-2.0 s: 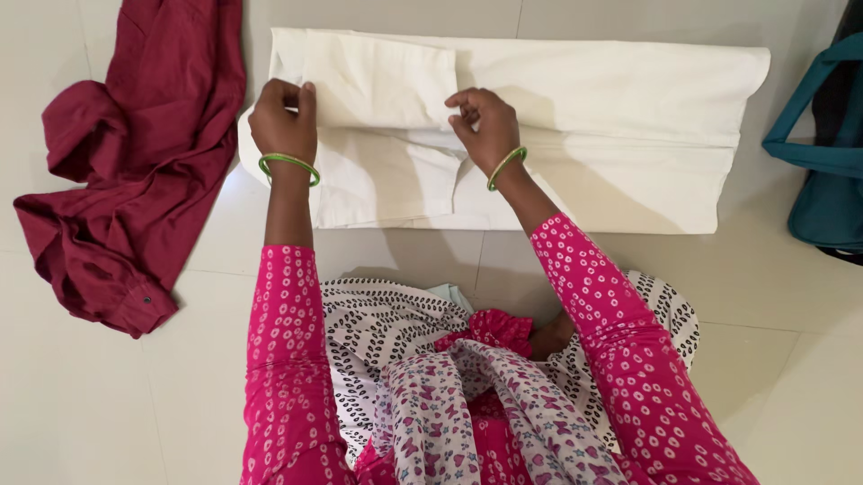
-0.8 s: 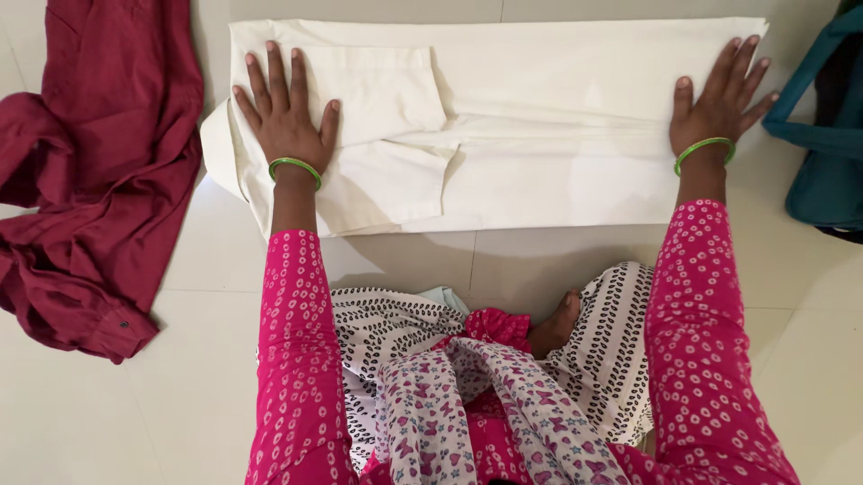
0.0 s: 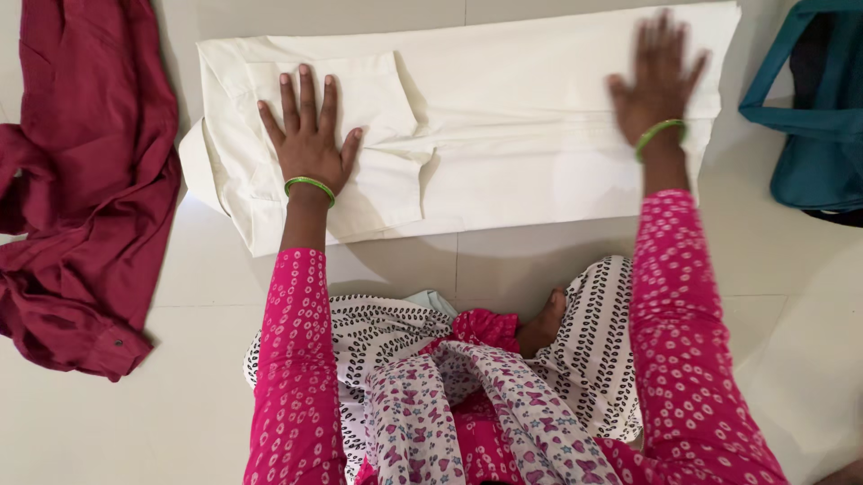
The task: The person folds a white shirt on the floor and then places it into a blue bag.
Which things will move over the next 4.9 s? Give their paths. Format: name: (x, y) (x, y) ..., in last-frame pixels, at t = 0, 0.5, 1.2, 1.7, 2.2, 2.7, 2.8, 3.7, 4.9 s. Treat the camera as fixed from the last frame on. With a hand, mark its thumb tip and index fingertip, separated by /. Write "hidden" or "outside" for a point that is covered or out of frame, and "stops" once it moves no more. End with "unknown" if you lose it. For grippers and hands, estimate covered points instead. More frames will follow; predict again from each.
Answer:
left hand: (360, 126)/(329, 75) (386, 142)/(400, 118) (322, 115)/(282, 72) (299, 91)/(245, 47) (418, 163)/(395, 110) (381, 156)/(354, 108) (381, 154)/(353, 106) (372, 150)/(350, 106) (383, 154)/(352, 105)
right hand: (608, 74)/(647, 19) (637, 125)/(632, 110) (608, 104)/(602, 81) (653, 57)/(699, 10) (471, 133)/(478, 84) (637, 103)/(656, 64) (635, 101)/(653, 63) (625, 104)/(649, 64) (423, 154)/(422, 152)

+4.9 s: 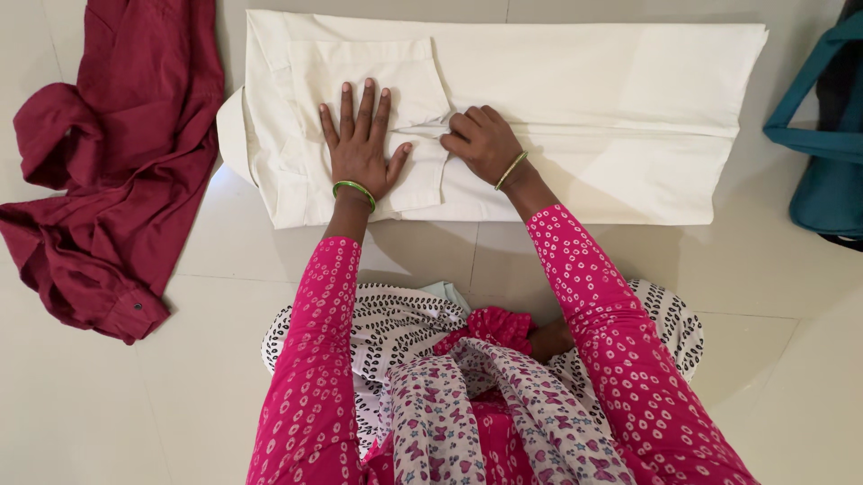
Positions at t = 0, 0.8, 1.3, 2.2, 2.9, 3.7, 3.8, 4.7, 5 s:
white shirt: (485, 121) (479, 121) (479, 121) (479, 121) (479, 121) (452, 129) (456, 130) (447, 101) (429, 138)
right hand: (452, 144)/(451, 142) (437, 197)/(428, 155) (489, 186)/(495, 130) (544, 163)/(570, 110) (638, 143)/(683, 108) (625, 168)/(671, 140) (617, 175)/(665, 146) (480, 234)/(534, 203) (465, 273)/(503, 233)

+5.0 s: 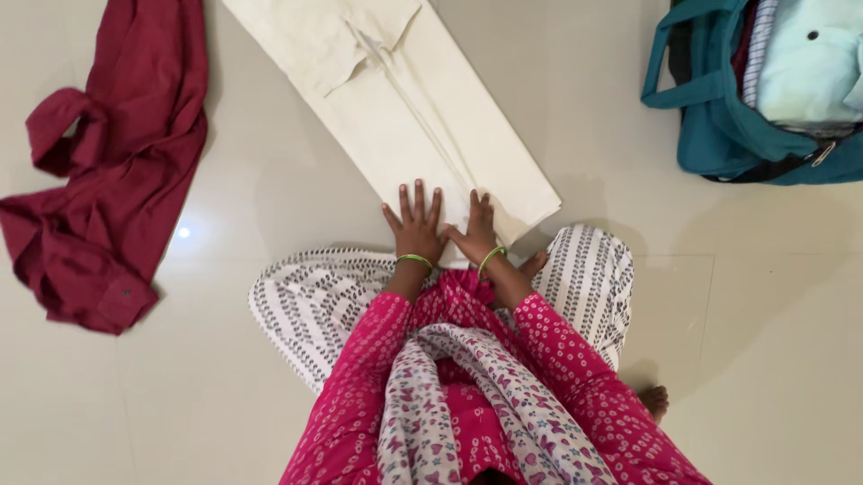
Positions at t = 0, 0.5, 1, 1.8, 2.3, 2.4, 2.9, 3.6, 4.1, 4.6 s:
white shirt: (405, 97) (421, 130) (417, 133) (412, 132) (403, 122) (403, 121) (408, 122) (411, 129) (404, 115) (403, 107)
left hand: (452, 222)/(437, 185) (444, 250)/(448, 225) (444, 258)/(448, 248) (445, 258)/(447, 249) (444, 255)/(445, 246) (444, 253)/(445, 242) (441, 247)/(442, 235) (440, 246)/(435, 237) (439, 232)/(432, 223) (385, 188)/(370, 178)
right hand: (442, 228)/(478, 192) (466, 244)/(473, 208) (474, 233)/(477, 216) (510, 185)/(531, 162) (515, 192)/(529, 179) (513, 191)/(526, 181) (505, 194)/(520, 175) (517, 186)/(520, 157) (516, 160)/(516, 157) (507, 117)/(520, 96)

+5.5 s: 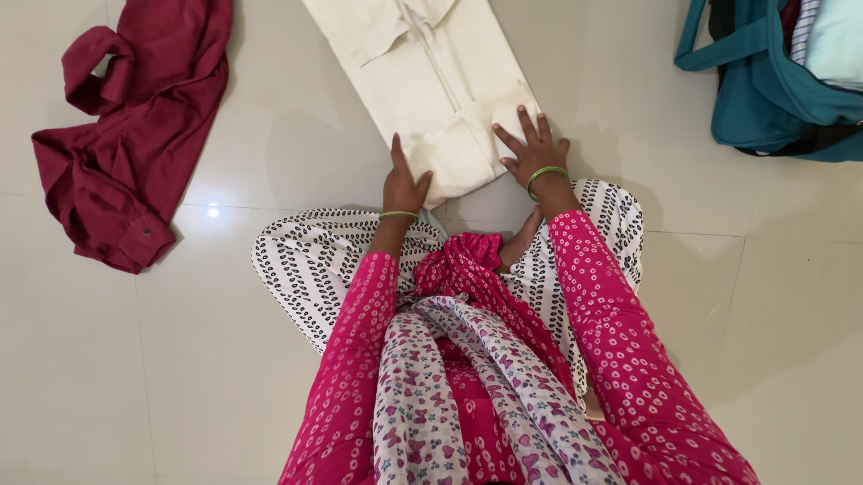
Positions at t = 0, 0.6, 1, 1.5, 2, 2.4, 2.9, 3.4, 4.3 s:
white shirt: (431, 84) (477, 92) (465, 97) (462, 98) (463, 102) (464, 104) (468, 108) (468, 111) (458, 103)
left hand: (430, 174)/(390, 135) (423, 184)/(405, 177) (399, 174)/(392, 172) (412, 151)/(386, 140) (414, 153)/(407, 144) (417, 132)/(401, 110) (395, 140)/(377, 119) (454, 181)/(449, 144) (440, 163)/(427, 122)
right hand: (502, 160)/(496, 125) (500, 190)/(512, 145) (513, 179)/(527, 148) (505, 160)/(517, 121) (491, 155)/(496, 144) (497, 140)/(499, 134) (498, 133)/(498, 128) (456, 175)/(455, 137) (483, 154)/(503, 113)

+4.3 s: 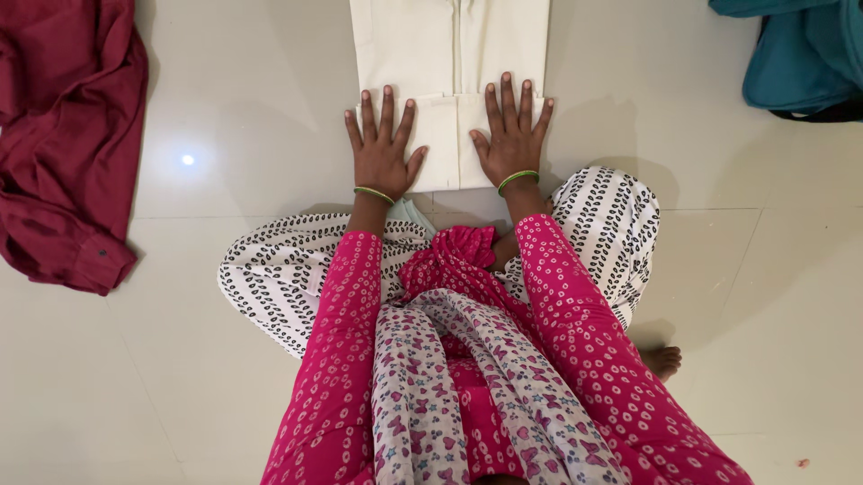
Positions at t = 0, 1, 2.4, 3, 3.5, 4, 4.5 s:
left hand: (425, 145)/(409, 99) (453, 157)/(457, 110) (437, 174)/(432, 129) (430, 185)/(417, 132) (395, 176)/(393, 137) (387, 170)/(384, 145) (375, 165)/(376, 157)
right hand: (472, 132)/(492, 85) (455, 146)/(461, 101) (438, 175)/(444, 125) (442, 182)/(448, 129) (492, 170)/(477, 132) (501, 159)/(491, 133) (519, 163)/(511, 158)

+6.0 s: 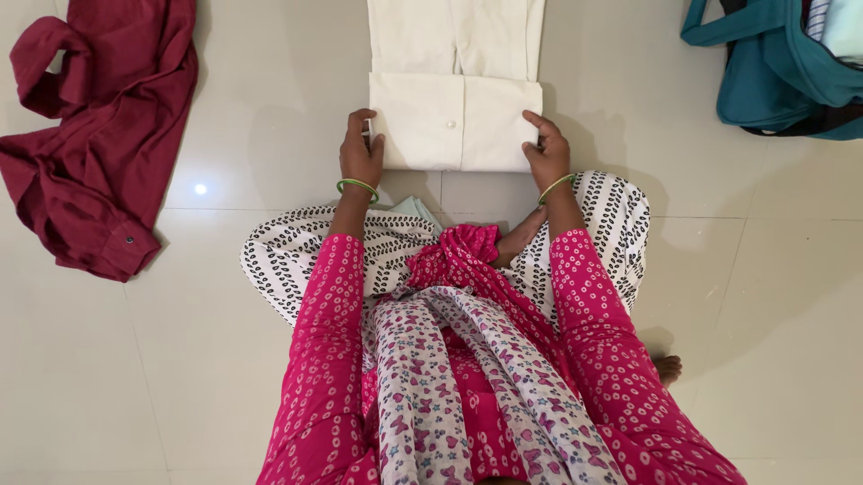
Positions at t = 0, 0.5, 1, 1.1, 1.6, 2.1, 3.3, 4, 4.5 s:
left hand: (379, 137)/(371, 114) (373, 134)/(366, 108) (389, 130)/(376, 129) (385, 129)/(374, 130) (376, 132)/(368, 124) (460, 131)/(463, 92) (477, 133)/(482, 92) (472, 152)/(475, 108) unknown
right hand: (524, 146)/(527, 114) (526, 148)/(535, 111) (516, 148)/(527, 111) (519, 145)/(530, 107) (527, 139)/(543, 103) (465, 136)/(468, 97) (472, 143)/(492, 99) (534, 100)/(558, 74) (536, 86)/(562, 68)

